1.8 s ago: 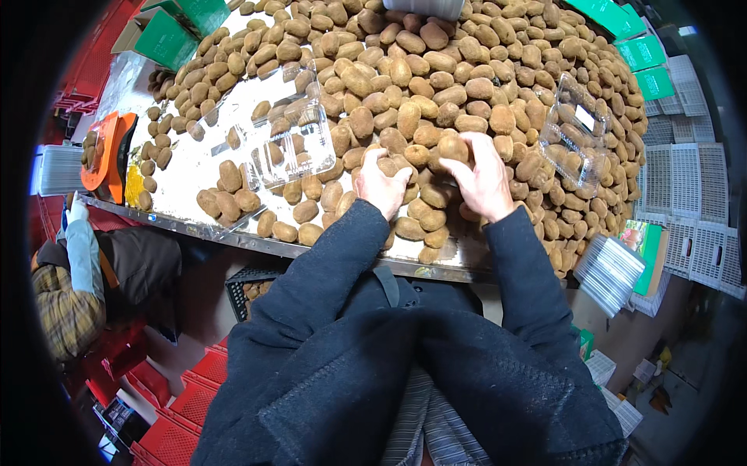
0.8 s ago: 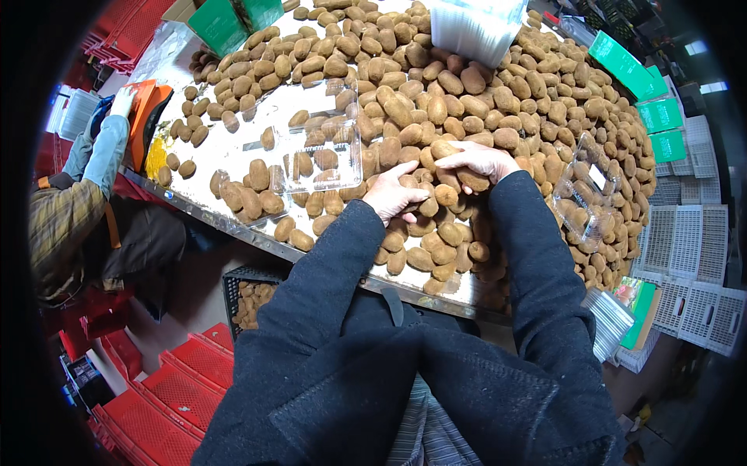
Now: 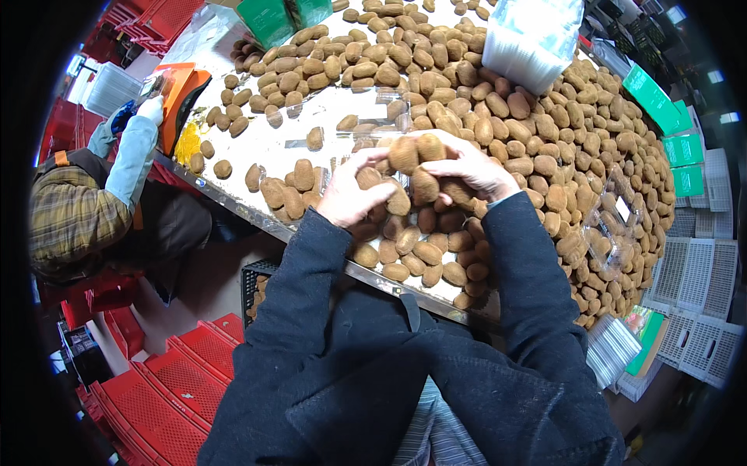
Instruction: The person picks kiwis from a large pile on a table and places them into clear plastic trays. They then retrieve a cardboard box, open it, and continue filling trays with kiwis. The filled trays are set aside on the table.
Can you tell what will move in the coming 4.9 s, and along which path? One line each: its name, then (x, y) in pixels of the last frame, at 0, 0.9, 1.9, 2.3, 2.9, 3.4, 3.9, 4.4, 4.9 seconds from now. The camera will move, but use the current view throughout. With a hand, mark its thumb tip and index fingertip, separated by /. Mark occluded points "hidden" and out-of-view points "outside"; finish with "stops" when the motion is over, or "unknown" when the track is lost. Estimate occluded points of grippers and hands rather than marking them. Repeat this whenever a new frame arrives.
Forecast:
handful of brown kiwis: (420, 163) (374, 157) (366, 167) (373, 167) stops
brown kiwi: (371, 182) (333, 141) outside hidden hidden hidden hidden hidden hidden
brown kiwi: hidden hidden hidden hidden hidden (450, 141) (369, 120) (341, 143) (364, 147)
left hand: (395, 193)/(390, 154) (325, 152)/(332, 138) outside (354, 134)/(360, 121) (389, 157)/(377, 133) (348, 191)/(347, 197) (361, 183)/(370, 191) (370, 184)/(377, 189) (372, 184)/(377, 189)
right hand: (425, 168)/(408, 139) (380, 167)/(379, 135) (379, 169)/(387, 136) (374, 175)/(377, 140) (448, 145)/(458, 127) (458, 159)/(461, 134) (392, 128)/(371, 101) (366, 143)/(337, 131) (388, 141)/(392, 121)

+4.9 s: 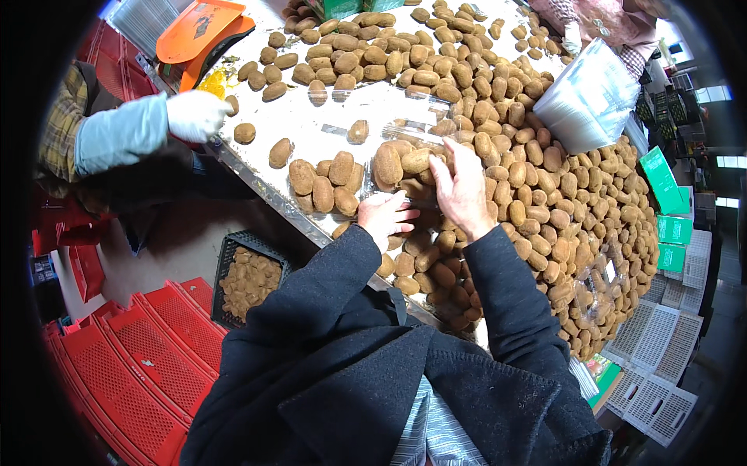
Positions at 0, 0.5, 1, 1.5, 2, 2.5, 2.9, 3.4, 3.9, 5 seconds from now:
clear plastic clamshell tray: (416, 151) (418, 152) (386, 131) (326, 141) (290, 131) (343, 135) stops
clear plastic clamshell tray: hidden hidden hidden hidden hidden hidden hidden hidden (607, 423) (346, 192)
brown kiwi: (417, 161) (330, 138) stops
left hand: (401, 194)/(404, 199) (396, 196)/(399, 197) (345, 173)/(348, 174) (276, 174)/(277, 177) (252, 140)/(256, 149) (359, 158)/(361, 147) (441, 230)/(439, 222) (442, 240)/(439, 233) (422, 225)/(419, 222) (308, 186)/(313, 186)
right hand: (437, 160)/(447, 142) (449, 142)/(456, 147) (433, 125)/(434, 132) (350, 148)/(357, 152) (462, 242)/(465, 236) (573, 398)/(577, 400) (580, 402)/(576, 398) (581, 401)/(579, 401) (612, 427)/(607, 430) (463, 210)/(482, 190)

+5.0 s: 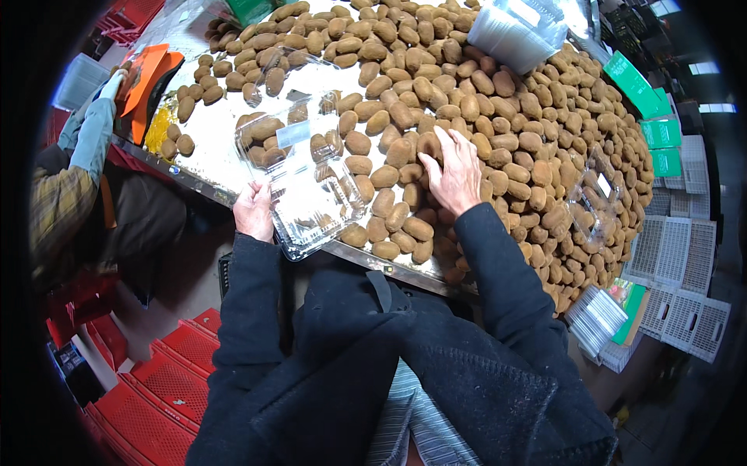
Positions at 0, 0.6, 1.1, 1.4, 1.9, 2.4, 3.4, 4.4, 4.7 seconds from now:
clear plastic clamshell tray: (303, 177) (329, 165) (315, 167) (309, 173) (328, 163) (324, 169) (321, 171) (327, 170) (329, 170)
pair of brown kiwis: (431, 147) (339, 194) (329, 193) stops
pair of brown kiwis: hidden hidden (390, 136) (396, 136) (347, 184) (322, 202) stops
brown kiwi: hidden hidden hidden hidden hidden (406, 107) (371, 100) (357, 195) (357, 195)
left hand: (266, 182)/(270, 182) (284, 168)/(285, 169) (270, 174)/(272, 174) (265, 179)/(267, 178) (284, 164)/(289, 168) (278, 171)/(283, 173) stops
right hand: (421, 159)/(434, 133) (340, 205)/(332, 175) (378, 149)/(385, 117) (382, 148)/(390, 125) (335, 203)/(337, 163) (400, 117)/(403, 101) (372, 118)/(376, 104) (415, 111)/(421, 106) (419, 104)/(421, 98)

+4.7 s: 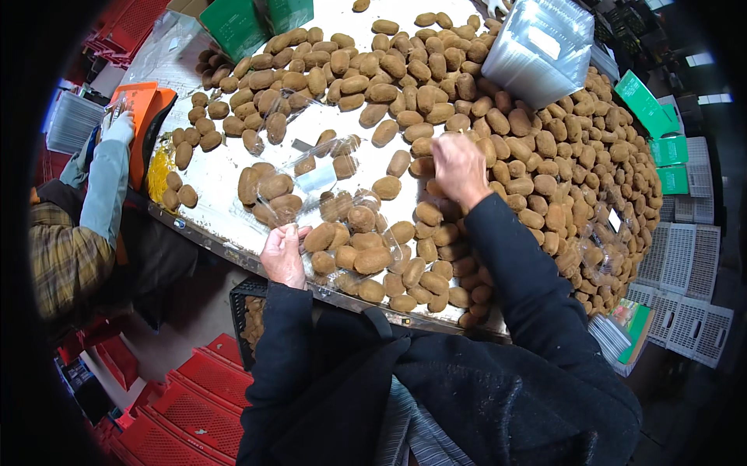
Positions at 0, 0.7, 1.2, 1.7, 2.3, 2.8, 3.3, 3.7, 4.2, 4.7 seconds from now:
clear plastic clamshell tray: (341, 219) (341, 219) (343, 214) (346, 208) (354, 217) (354, 217) (354, 217) (354, 217) (354, 217) (358, 223)
brown kiwi: (424, 147) (424, 147) (409, 141) (349, 237) hidden hidden hidden (367, 238) stops
damaged kiwi: hidden hidden hidden hidden (346, 240) (325, 303) hidden hidden hidden hidden
brown kiwi: hidden hidden hidden hidden (392, 273) (408, 308) (411, 337) (428, 323) hidden hidden
left hand: (290, 226)/(295, 227) (291, 226)/(298, 228) (295, 221)/(301, 222) (310, 213)/(316, 216) (366, 263)/(335, 218) (339, 308)/(315, 282) (331, 422)/(333, 415) (312, 366)/(313, 364) (290, 254)/(283, 244) (309, 197)/(316, 197)
right hand: (433, 148)/(434, 143) (400, 174)/(403, 142) (409, 152)/(411, 135) (357, 243)/(352, 218) (359, 240)/(357, 248) (362, 267)/(353, 275) (358, 320)/(359, 323) (389, 311)/(389, 313) (466, 199)/(468, 195) (462, 187)/(451, 165)

